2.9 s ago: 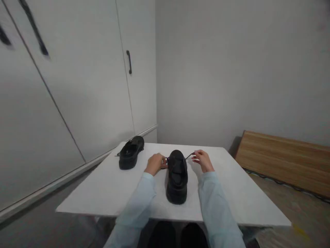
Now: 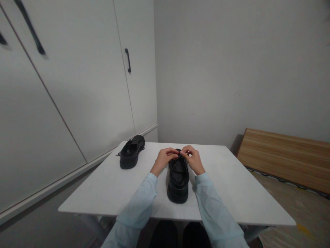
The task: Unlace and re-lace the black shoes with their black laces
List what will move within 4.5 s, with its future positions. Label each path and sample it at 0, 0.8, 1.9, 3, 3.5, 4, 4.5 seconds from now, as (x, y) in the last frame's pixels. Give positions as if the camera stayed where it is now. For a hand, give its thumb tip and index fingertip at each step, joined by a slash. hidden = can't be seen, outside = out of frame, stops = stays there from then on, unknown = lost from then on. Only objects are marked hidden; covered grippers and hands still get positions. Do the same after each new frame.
black shoelace: (178, 157) (178, 158) (171, 150) (175, 133) (184, 126) (181, 126) (166, 145)
left hand: (178, 156)/(178, 154) (180, 155)/(178, 155) (175, 132)/(171, 133) (179, 94)/(176, 93) (194, 85)/(192, 86) (186, 83)/(185, 85) (167, 115)/(164, 115)
right hand: (180, 152)/(181, 154) (182, 150)/(181, 146) (180, 165)/(179, 151) stops

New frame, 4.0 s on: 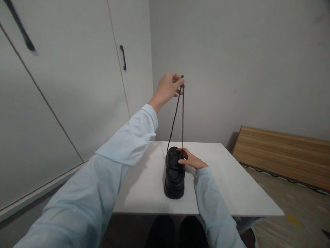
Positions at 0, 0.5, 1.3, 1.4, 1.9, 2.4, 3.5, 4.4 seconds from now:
black shoelace: (178, 124) (164, 142) (163, 157) (163, 157) (167, 157) (168, 156) (166, 155) (167, 153)
left hand: (184, 80)/(183, 82) (164, 113)/(162, 113) (167, 149)/(165, 149) (167, 150)/(166, 150) (167, 155)/(167, 155) (169, 156)/(168, 155) (159, 151)/(159, 152) (163, 146)/(162, 146)
right hand: (179, 162)/(177, 152) (179, 162)/(178, 151) (177, 160)/(174, 152) (176, 160)/(174, 153) (175, 155)/(172, 157) (174, 156)/(172, 157) (175, 155)/(173, 156) (181, 149)/(181, 152)

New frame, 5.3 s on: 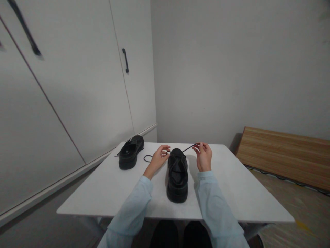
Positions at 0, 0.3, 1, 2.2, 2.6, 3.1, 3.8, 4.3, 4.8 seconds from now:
left hand: (170, 155)/(170, 148) (171, 155)/(170, 150) (177, 161)/(181, 158) (178, 162)/(180, 160) (178, 163)/(181, 160) (179, 163)/(180, 157) (179, 165)/(180, 161) (180, 163)/(180, 162) (173, 152)/(174, 154)
right hand: (201, 142)/(200, 144) (205, 141)/(206, 143) (216, 137)/(219, 135) (185, 157)/(185, 153) (184, 159)/(184, 156) (182, 160)/(183, 156) (181, 161)/(182, 156) (181, 166)/(182, 154) (180, 167)/(180, 150)

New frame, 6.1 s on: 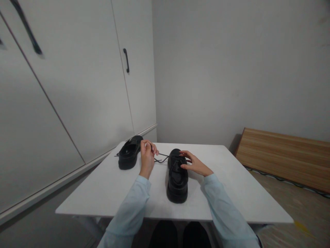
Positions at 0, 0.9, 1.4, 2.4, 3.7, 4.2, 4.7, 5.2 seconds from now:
black shoelace: (168, 158) (168, 158) (172, 160) (174, 159) stops
left hand: (150, 142)/(150, 145) (169, 151)/(169, 152) (174, 161)/(171, 159) (177, 165)/(175, 155) (176, 166)/(174, 153) (176, 166)/(174, 154) (175, 166)/(175, 155) (157, 152)/(158, 151)
right hand: (181, 167)/(180, 153) (180, 166)/(179, 158) (178, 163)/(176, 164) (177, 164)/(176, 164) (189, 151)/(184, 153) (192, 150)/(191, 156) (188, 154)/(187, 161) (187, 152)/(189, 158)

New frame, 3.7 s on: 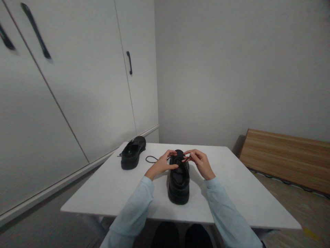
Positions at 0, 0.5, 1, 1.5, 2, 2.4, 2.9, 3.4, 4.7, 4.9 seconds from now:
left hand: (178, 167)/(177, 154) (178, 167)/(176, 155) (177, 167)/(177, 156) (159, 153)/(160, 152) (159, 161)/(159, 161) (161, 153)/(161, 152) (176, 156)/(177, 156) (181, 158)/(182, 157) (180, 159)/(181, 159) (180, 160)/(181, 160)
right hand: (191, 152)/(186, 155) (194, 151)/(193, 157) (190, 156)/(190, 163) (189, 153)/(191, 159) (195, 149)/(195, 153) (192, 151)/(193, 153) (185, 155)/(183, 153) (183, 157)/(182, 158) (188, 157)/(189, 160) (187, 159)/(189, 162)

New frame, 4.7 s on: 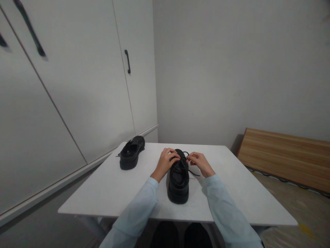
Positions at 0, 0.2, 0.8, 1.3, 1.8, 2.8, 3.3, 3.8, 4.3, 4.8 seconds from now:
black shoelace: (182, 163) (182, 162) (183, 163) (183, 163) (183, 163) (180, 162) (175, 159) (173, 158) (172, 158) (176, 161)
left hand: (179, 158)/(180, 158) (179, 159)/(180, 159) (180, 161)/(182, 160) (180, 162)/(182, 161) (181, 162)/(183, 161) (180, 156)/(179, 156) (164, 144)/(164, 146) (152, 140)/(151, 138) (136, 139)/(138, 140) (172, 156)/(172, 157)
right hand: (187, 156)/(188, 159) (186, 158)/(188, 161) (186, 158)/(187, 163) (186, 158)/(186, 164) (186, 158)/(185, 163) (183, 161)/(184, 154) (182, 166)/(182, 154) (183, 166)/(181, 154) (183, 166)/(182, 154) (182, 165)/(179, 156)

